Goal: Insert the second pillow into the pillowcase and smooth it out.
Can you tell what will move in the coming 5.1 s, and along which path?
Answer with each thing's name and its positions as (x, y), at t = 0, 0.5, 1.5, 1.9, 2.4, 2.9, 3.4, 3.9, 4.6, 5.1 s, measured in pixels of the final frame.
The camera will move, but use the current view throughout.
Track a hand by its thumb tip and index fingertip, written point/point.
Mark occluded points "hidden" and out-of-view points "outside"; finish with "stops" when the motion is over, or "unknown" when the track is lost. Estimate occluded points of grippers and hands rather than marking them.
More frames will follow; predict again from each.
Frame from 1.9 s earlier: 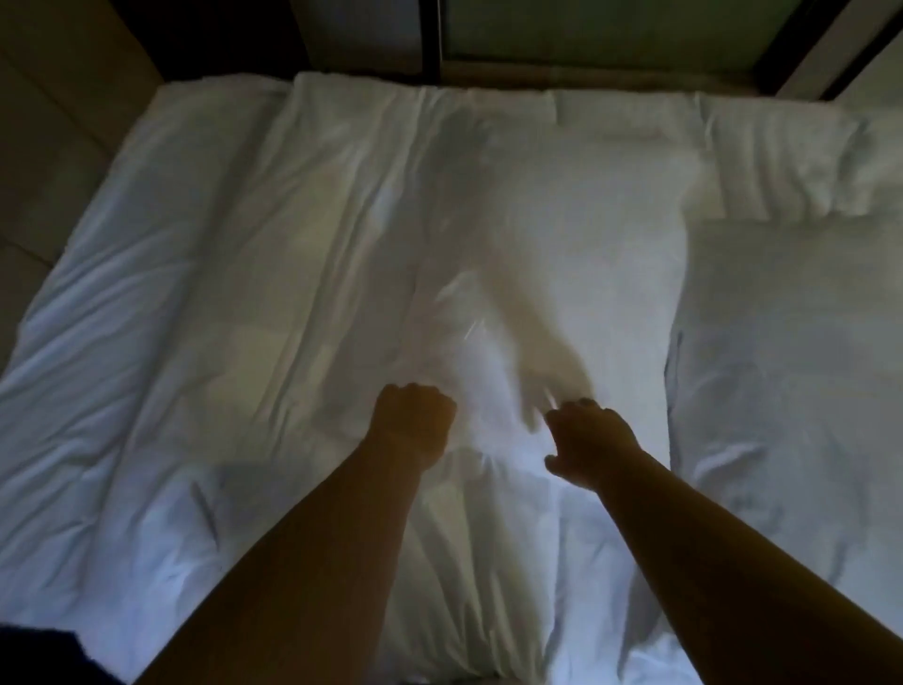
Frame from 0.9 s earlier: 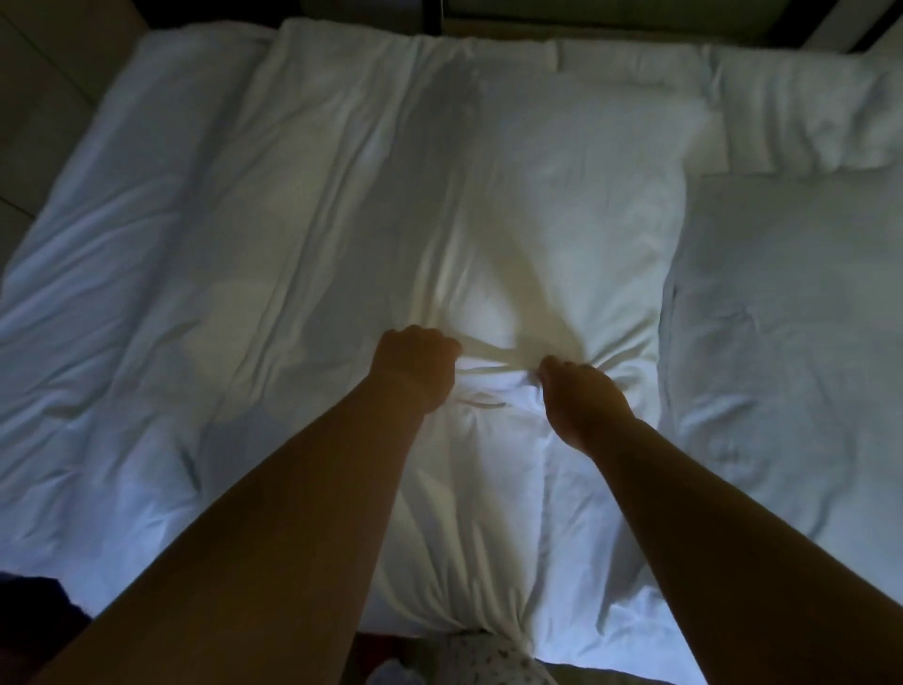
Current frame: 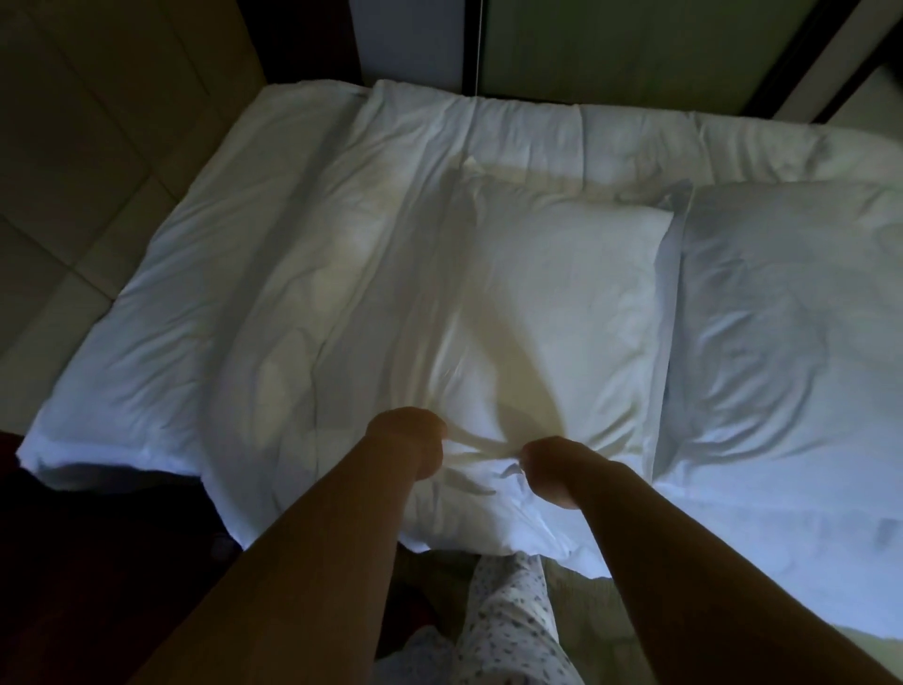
white pillow: (529, 360) (534, 346) (568, 278) (565, 297) (571, 280) (540, 206) (469, 124) (452, 159) (370, 136) outside
left hand: (425, 441)/(439, 431) (459, 320)/(466, 312) (525, 206)/(555, 170) (539, 222)/(538, 215) (537, 233)/(536, 218) (456, 33)/outside outside (321, 53)/outside (268, 67)/(245, 25) outside
right hand: (534, 465)/(521, 465) (553, 333)/(558, 331) (569, 233)/(581, 189) (564, 251)/(577, 229) (596, 227)/(598, 231) (543, 56)/(586, 6) outside (477, 65)/outside (365, 38)/(365, 7) outside

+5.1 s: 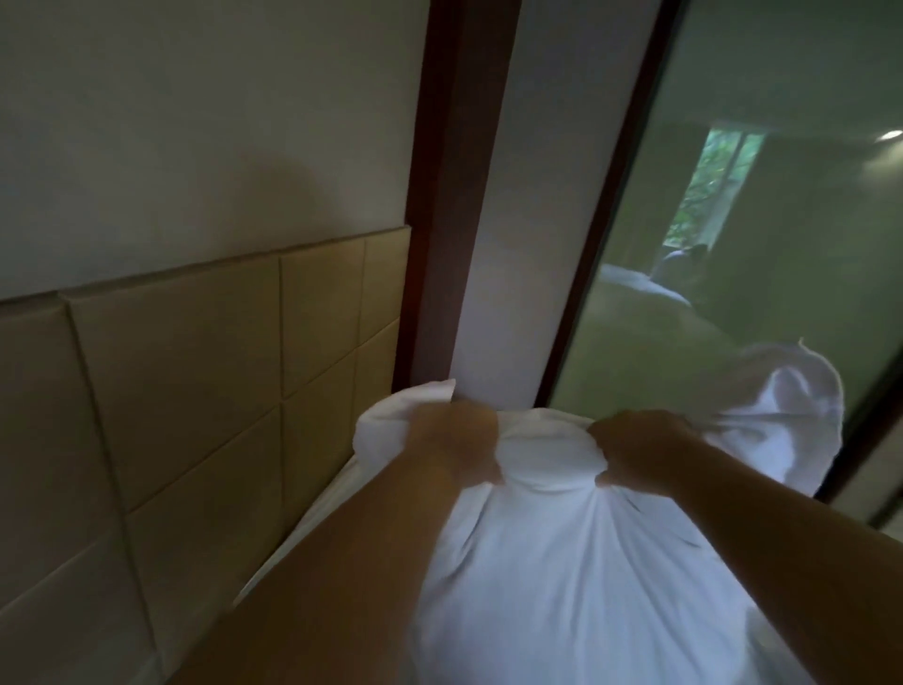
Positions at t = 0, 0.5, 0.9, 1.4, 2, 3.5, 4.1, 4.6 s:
white pillow: (578, 586) (521, 478) (445, 398) (413, 396) (425, 396) (378, 396) (391, 406) (391, 406)
left hand: (504, 469)/(486, 425) (454, 355)/(437, 337) (425, 280)/(413, 274) (427, 323)/(407, 314) (441, 310)/(422, 307) (333, 314)/(328, 298) (374, 365)/(372, 349) (394, 481)/(388, 466)
right hand: (595, 482)/(590, 443) (537, 353)/(526, 319) (485, 285)/(470, 257) (446, 296)/(433, 291) (455, 291)/(447, 287) (369, 330)/(356, 312) (380, 359)/(373, 358) (476, 463)/(473, 471)

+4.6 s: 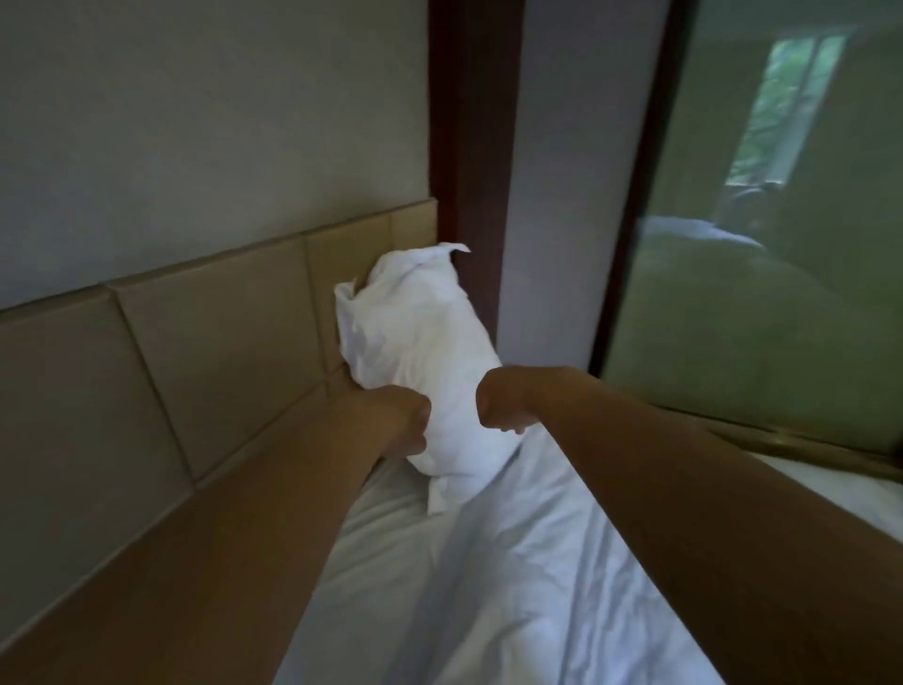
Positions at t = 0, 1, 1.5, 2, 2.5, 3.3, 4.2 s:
left hand: (421, 437)/(417, 425) outside outside outside outside outside unknown
right hand: (504, 415)/(503, 425) outside unknown

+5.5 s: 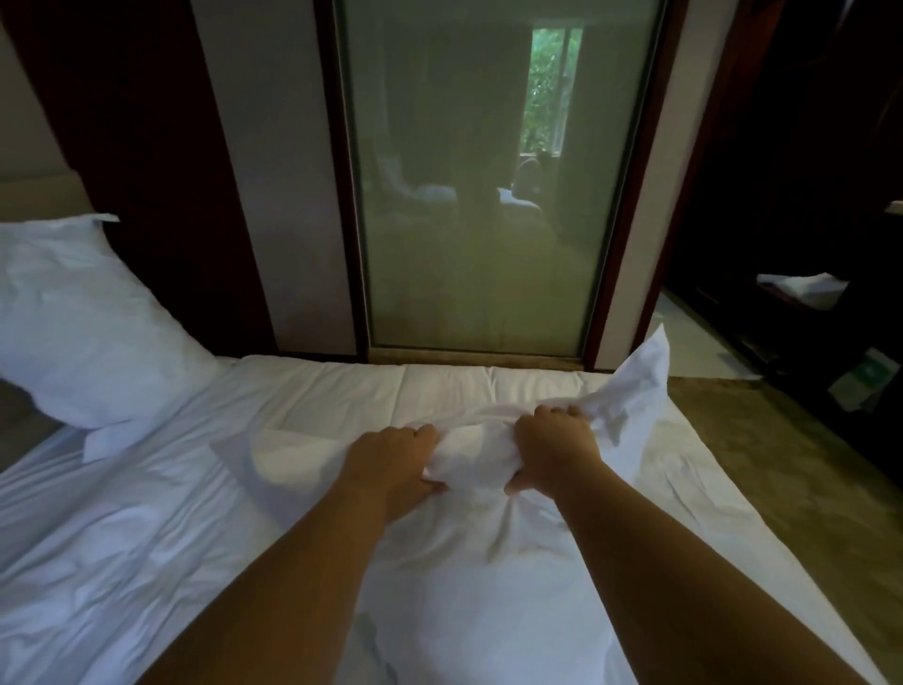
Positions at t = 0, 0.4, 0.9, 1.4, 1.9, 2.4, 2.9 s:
white pillow: (480, 551) (395, 484) (46, 452) outside outside outside outside
left hand: (453, 472)/(435, 432) (319, 402)/(318, 402) outside outside outside outside outside
right hand: (506, 486)/(525, 431) (399, 383)/(407, 376) (30, 268)/(53, 263) outside outside outside outside

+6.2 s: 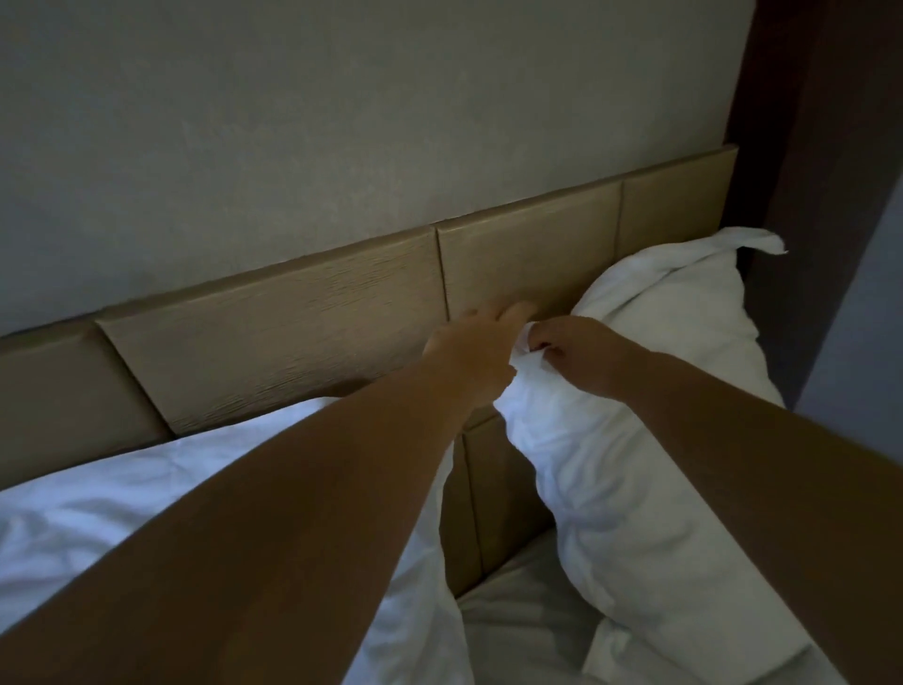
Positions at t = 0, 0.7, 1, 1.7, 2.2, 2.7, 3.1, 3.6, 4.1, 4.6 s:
white pillow: (663, 459) (659, 450) (650, 439) (650, 455) (669, 512) (668, 511) (661, 505) (633, 464) stops
left hand: (518, 363)/(532, 299) (493, 329)/(493, 313) (476, 325)/(489, 283) outside/(581, 663) (611, 676)/(599, 664) outside outside (493, 645)/(493, 613) outside outside
right hand: (547, 347)/(529, 343) (540, 331)/(535, 332) (552, 316)/(531, 300) outside/(634, 664) outside/(623, 665) outside outside (509, 653)/(500, 635) outside outside

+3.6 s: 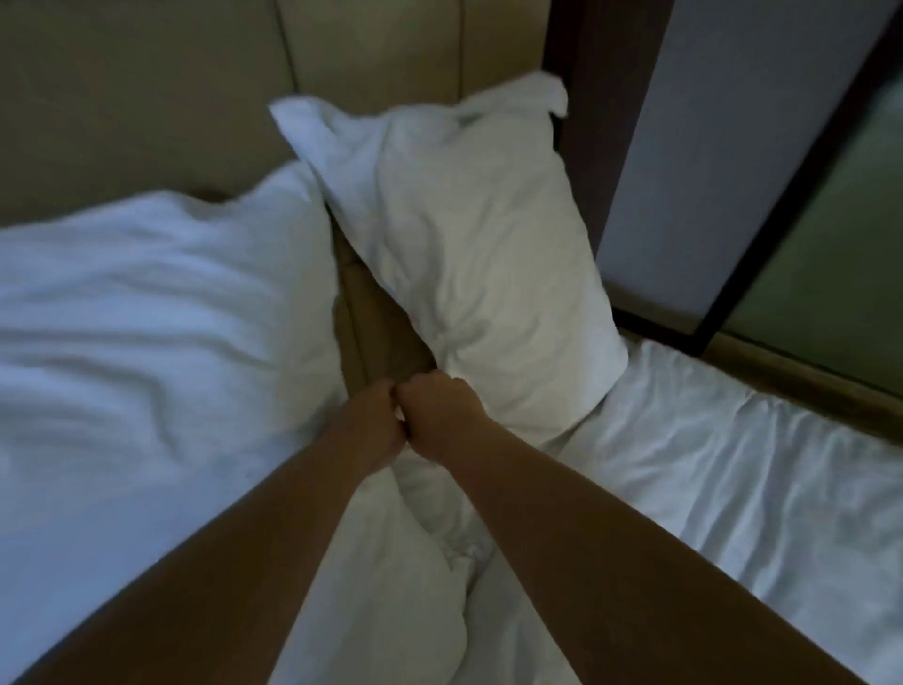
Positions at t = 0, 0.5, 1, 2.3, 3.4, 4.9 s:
white pillow: (176, 424) (176, 424) (176, 424) (79, 464) (93, 522) (301, 523)
left hand: (396, 410)/(392, 394) outside outside outside outside outside
right hand: (411, 409)/(401, 405) outside outside (36, 170)/(38, 144) outside outside

